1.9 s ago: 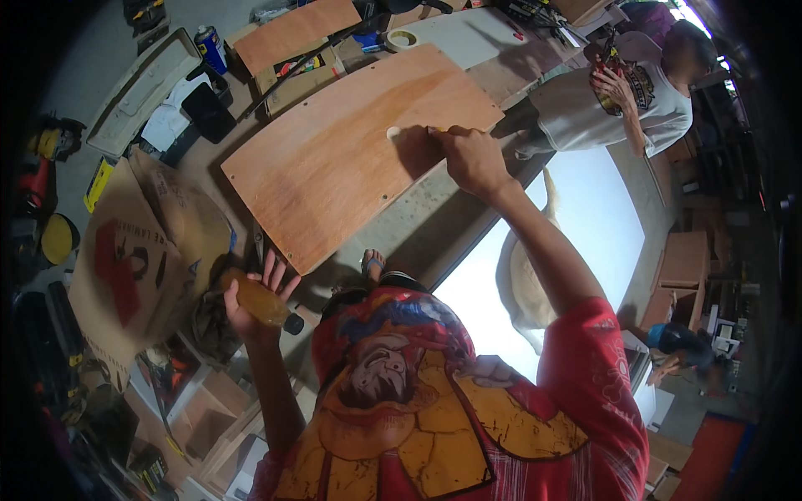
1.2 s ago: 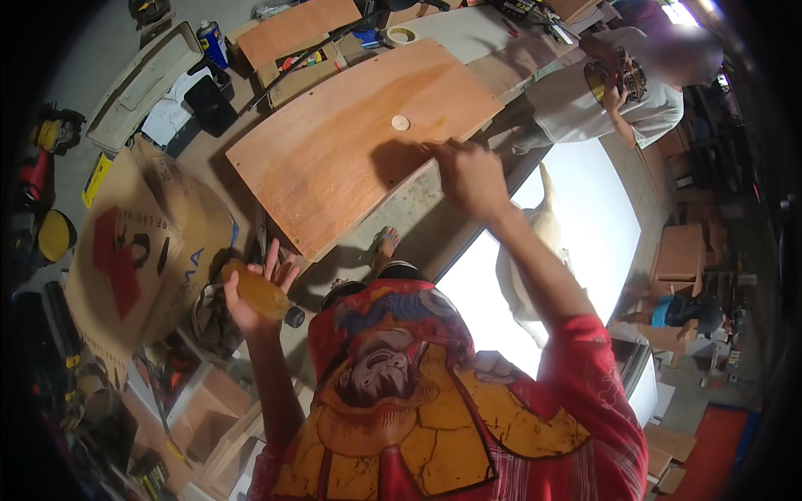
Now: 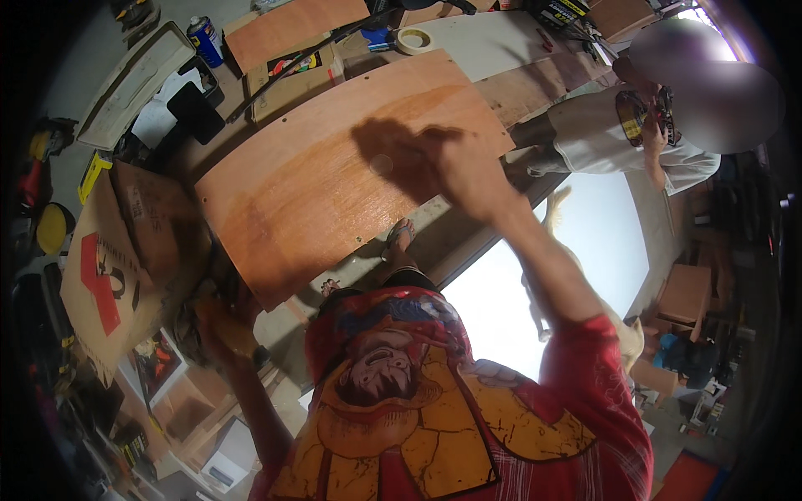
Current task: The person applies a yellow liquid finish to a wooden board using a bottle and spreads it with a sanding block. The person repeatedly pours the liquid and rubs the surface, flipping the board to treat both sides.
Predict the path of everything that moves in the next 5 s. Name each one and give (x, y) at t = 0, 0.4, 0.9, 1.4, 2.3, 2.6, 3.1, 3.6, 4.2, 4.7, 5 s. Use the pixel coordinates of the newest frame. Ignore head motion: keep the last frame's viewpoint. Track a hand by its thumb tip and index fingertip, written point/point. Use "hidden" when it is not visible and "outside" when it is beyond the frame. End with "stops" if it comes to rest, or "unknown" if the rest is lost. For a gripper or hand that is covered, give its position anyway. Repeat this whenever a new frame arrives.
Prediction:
plastic bottle of yellow liquid: (228, 328) (230, 330) (230, 330) (229, 323) (221, 325) (224, 337) (209, 353) (180, 268) (401, 64) (416, 66) (392, 106)
black bottle cap: (259, 357) (265, 357) (264, 356) (261, 353) (255, 354) (255, 361) (236, 367) (231, 260) (319, 188) (407, 133) (446, 113)
flat metal scraper: (411, 143) (413, 131) (429, 216) hidden hidden hidden hidden (349, 224) (515, 120) (491, 87) (492, 82)
left hand: (200, 319)/(212, 299) (202, 323)/(215, 302) (203, 320)/(218, 300) (205, 308)/(227, 302) (195, 305)/(216, 302) (198, 322)/(211, 299) (186, 353)/(194, 339) (136, 287)/(145, 246) (442, 74)/(424, 63) (421, 64)/(413, 61) (373, 85)/(363, 81)
right hand: (431, 176)/(401, 153) (430, 146)/(403, 134) (455, 211)/(430, 198) (311, 267)/(313, 261) (341, 181)/(346, 185) (216, 294)/(223, 285) (320, 287)/(320, 277) (352, 240)/(344, 223) (526, 118)/(518, 115) (501, 85)/(485, 78) (496, 79)/(490, 77)

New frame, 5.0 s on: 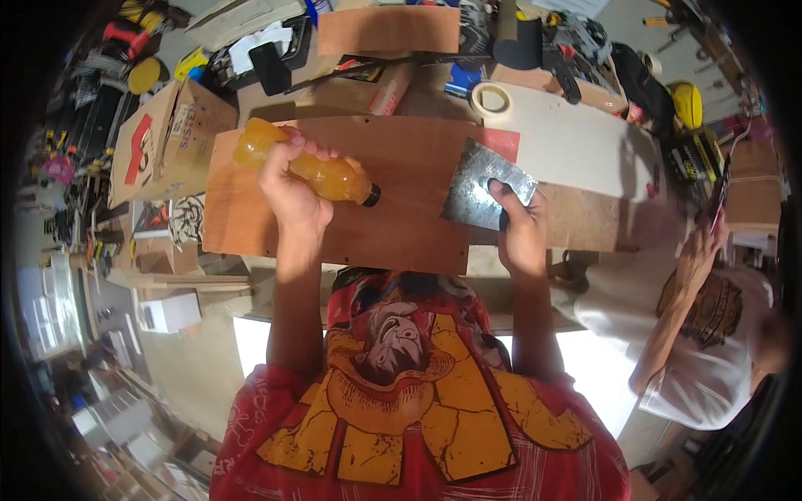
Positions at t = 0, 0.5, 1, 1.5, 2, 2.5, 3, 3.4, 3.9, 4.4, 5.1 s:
plastic bottle of yellow liquid: (307, 167) (330, 164) (302, 187) (331, 161) (314, 145) (313, 143) (300, 142) (272, 117) (320, 101) (261, 126) (318, 176)
black bottle cap: (371, 195) (389, 188) (366, 201) (363, 170) (352, 162) (345, 158) (325, 160) (330, 130) (316, 127) (304, 125) (379, 211)
flat metal scraper: (489, 187) (476, 227) (461, 227) (422, 233) (335, 157) (312, 188) (302, 183) (437, 206) (441, 229) (439, 227) (399, 245)
left hand: (293, 142)/(294, 133) (299, 134)/(310, 130) (271, 154)/(285, 155) (303, 127)/(318, 129) (287, 109)/(301, 116) (291, 106)/(303, 116) (282, 106)/(294, 114) (260, 94)/(271, 92) (341, 116)/(333, 113) (236, 109)/(251, 106) (284, 143)/(306, 139)
right hand: (496, 187)/(492, 180) (478, 223)/(505, 181) (468, 218)/(482, 188) (430, 231)/(444, 196) (380, 215)/(352, 169) (358, 248)/(312, 198) (333, 253)/(294, 205) (432, 258)/(424, 215) (422, 276)/(421, 242) (426, 286)/(422, 236) (370, 222)/(401, 232)

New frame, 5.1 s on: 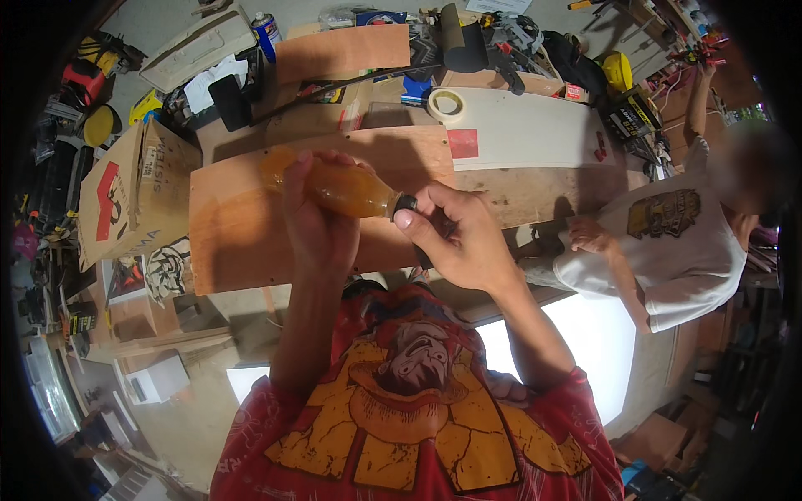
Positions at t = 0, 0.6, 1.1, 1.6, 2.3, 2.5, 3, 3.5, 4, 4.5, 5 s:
plastic bottle of yellow liquid: (338, 187) (354, 188) (372, 190) (388, 214) (274, 190) (297, 211) (305, 284) (238, 297) (226, 392) (183, 387) (164, 361)
black bottle cap: (405, 208) (418, 196) (430, 184) (418, 235) (329, 157) (300, 134) (285, 241) (150, 186) (115, 171) (126, 181) (126, 181)
left hand: (302, 159)/(321, 154) (306, 173)/(325, 156) (325, 178)/(358, 161) (369, 182)/(404, 182) (291, 241)/(232, 178) (342, 259)/(305, 199) (289, 349)/(335, 304) (237, 354)/(257, 315) (244, 406)/(229, 376) (207, 392)/(186, 373) (197, 375)/(178, 347)
right hand: (401, 218)/(423, 225) (428, 162)/(429, 218) (391, 173)/(437, 189) (407, 248)/(442, 210) (301, 75)/(364, 120) (258, 163)/(321, 153) (302, 297)/(263, 248) (172, 228)/(132, 220) (126, 176)/(114, 163) (133, 163)/(137, 134) (319, 131)/(333, 118)

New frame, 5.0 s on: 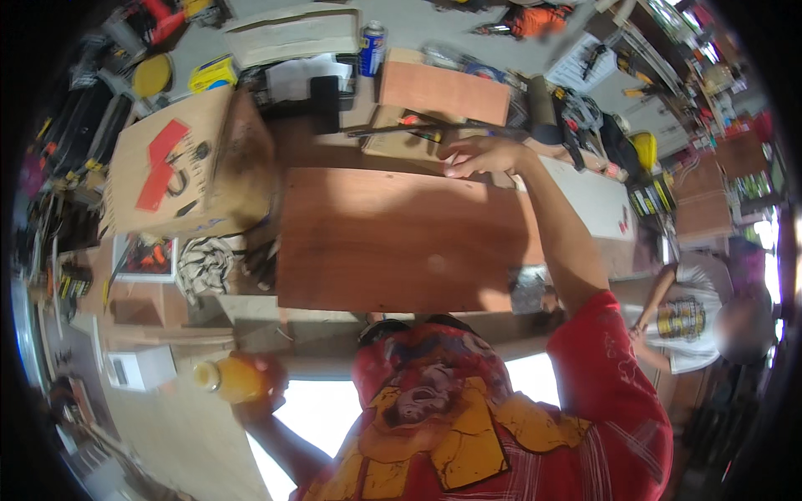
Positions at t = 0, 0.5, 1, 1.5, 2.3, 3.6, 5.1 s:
plastic bottle of yellow liquid: (236, 380) (299, 335) (414, 309) (449, 291) (467, 269) (490, 241) (483, 205)
flat metal scraper: (531, 289) (531, 289) (531, 289) (564, 264) (569, 255) (570, 276) (577, 285)
left hand: (282, 399)/(256, 365) (347, 366)/(329, 320) (433, 345)/(408, 307) (443, 328)/(441, 289) (451, 302)/(457, 255) (468, 257)/(490, 232) (462, 213)/(488, 188)
right hand: (449, 174)/(447, 160) (517, 204)/(509, 188) (548, 277)/(543, 255) (564, 267)/(560, 255) (580, 256)/(574, 247) (575, 273)/(572, 255) (580, 281)/(580, 266)

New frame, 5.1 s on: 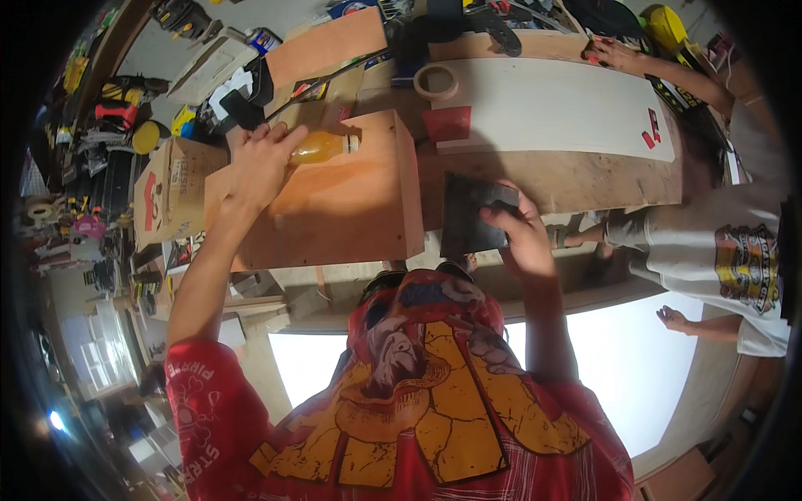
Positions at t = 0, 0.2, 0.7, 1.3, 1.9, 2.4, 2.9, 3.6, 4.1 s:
plastic bottle of yellow liquid: (312, 148) (312, 147) (265, 165) (241, 164) (243, 160) (217, 173) (211, 179) (198, 178) (169, 210)
flat metal scraper: (479, 215) (491, 224) (455, 198) (289, 115) (279, 122) (266, 137) (216, 151) (261, 185) (325, 172)
left hand: (288, 165)/(301, 132) (289, 161)/(301, 133) (249, 180)/(256, 150) (239, 183)/(232, 152) (229, 164)/(237, 145) (219, 189)/(214, 163) (213, 189)/(201, 168) (213, 184)/(209, 171) (183, 202)/(180, 192)
right hand: (487, 209)/(489, 185) (496, 218)/(498, 199) (461, 199)/(457, 183) (291, 123)/(295, 104) (276, 129)/(280, 112) (266, 136)/(268, 129) (213, 158)/(216, 145) (265, 208)/(259, 179) (326, 190)/(331, 179)

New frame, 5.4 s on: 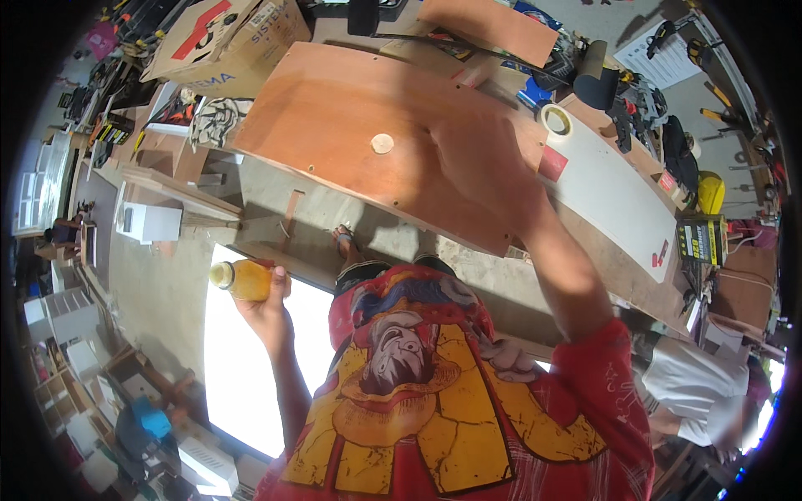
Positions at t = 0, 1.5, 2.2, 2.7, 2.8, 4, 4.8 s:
plastic bottle of yellow liquid: (249, 279) (278, 205) (297, 210) (298, 207) (301, 207) (309, 206) (315, 205)
flat metal scraper: hidden (406, 147) (404, 102) hidden hidden (412, 209) (511, 130)
left hand: (280, 268)/(258, 262) (304, 210)/(291, 186) (323, 218)/(311, 190) (325, 218)/(312, 194) (326, 216)/(314, 192) (332, 214)/(314, 180) (338, 214)/(328, 193)
right hand: (433, 158)/(430, 150) (433, 167)/(416, 146) (407, 109)/(411, 98) (443, 144)/(435, 139) (453, 137)/(451, 135) (442, 222)/(440, 207) (508, 121)/(513, 106)

